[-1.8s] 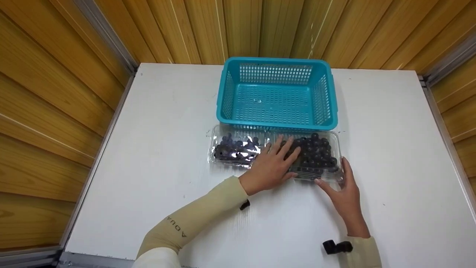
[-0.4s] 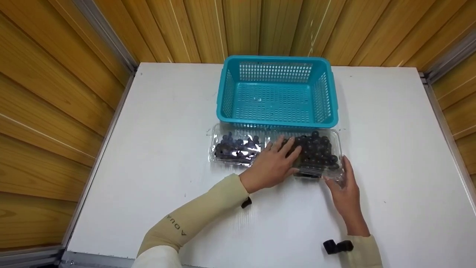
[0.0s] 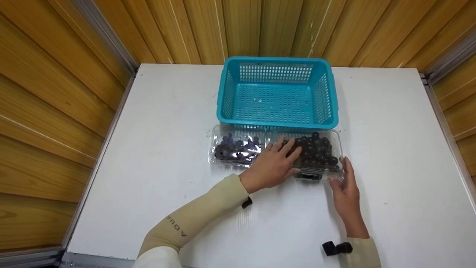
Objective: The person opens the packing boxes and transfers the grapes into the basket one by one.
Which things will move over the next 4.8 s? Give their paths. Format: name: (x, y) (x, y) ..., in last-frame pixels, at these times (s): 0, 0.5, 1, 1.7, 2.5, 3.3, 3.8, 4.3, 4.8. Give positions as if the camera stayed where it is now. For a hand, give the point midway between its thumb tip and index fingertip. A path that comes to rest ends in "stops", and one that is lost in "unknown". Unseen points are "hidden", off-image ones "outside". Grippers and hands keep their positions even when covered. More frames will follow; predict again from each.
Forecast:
left hand: (304, 161) (306, 159) (306, 157) (307, 156) (308, 155) (309, 151) (310, 148) (313, 143) (318, 142)
right hand: (343, 168) (343, 169) (342, 170) (343, 173) (345, 175) (346, 176) stops

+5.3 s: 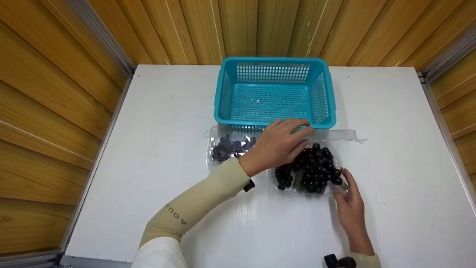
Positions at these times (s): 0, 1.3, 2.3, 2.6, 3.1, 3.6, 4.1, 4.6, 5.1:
left hand: (316, 138) (315, 134) (315, 129) (315, 128) (316, 127) (316, 127) (317, 129) (319, 137) (321, 148)

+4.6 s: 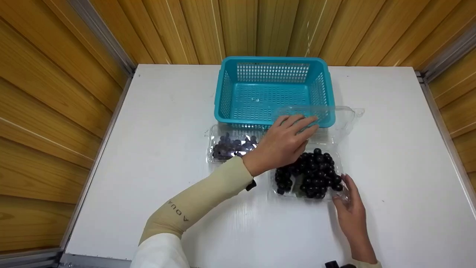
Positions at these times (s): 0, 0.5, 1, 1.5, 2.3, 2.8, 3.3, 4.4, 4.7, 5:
left hand: (318, 135) (320, 147) (320, 153) (320, 162) (318, 175) (319, 174) (320, 173) (324, 175) stops

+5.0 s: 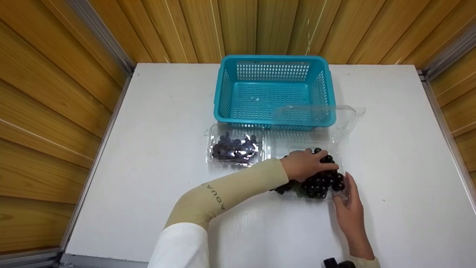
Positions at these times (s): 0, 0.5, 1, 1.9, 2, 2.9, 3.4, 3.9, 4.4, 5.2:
clear plastic clamshell box: (309, 155) (309, 154) (310, 155) (309, 155) (309, 155) (309, 155) (308, 157) (306, 164) stops
bunch of black grapes with green leaf: (313, 173) (313, 173) (313, 172) (312, 166) (312, 165) (315, 160) (317, 156) (317, 155) (317, 152) (314, 142)
left hand: (327, 173) (329, 176) (329, 173) (329, 165) (328, 165) (332, 157) (333, 153) (335, 153) (336, 151) (331, 140)
right hand: (346, 184) (346, 183) (347, 185) (346, 183) (346, 182) (347, 181) (350, 179) (360, 176) (363, 169) (356, 160)

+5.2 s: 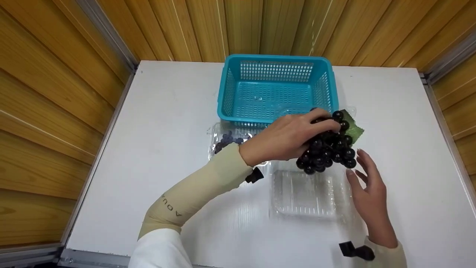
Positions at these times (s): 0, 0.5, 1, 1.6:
bunch of black grapes with green leaf: (318, 142) (314, 135) (310, 127) (301, 113)
left hand: (334, 141) (329, 131) (322, 120) (308, 106)
right hand: (358, 161) (347, 156) (340, 152) (333, 148)

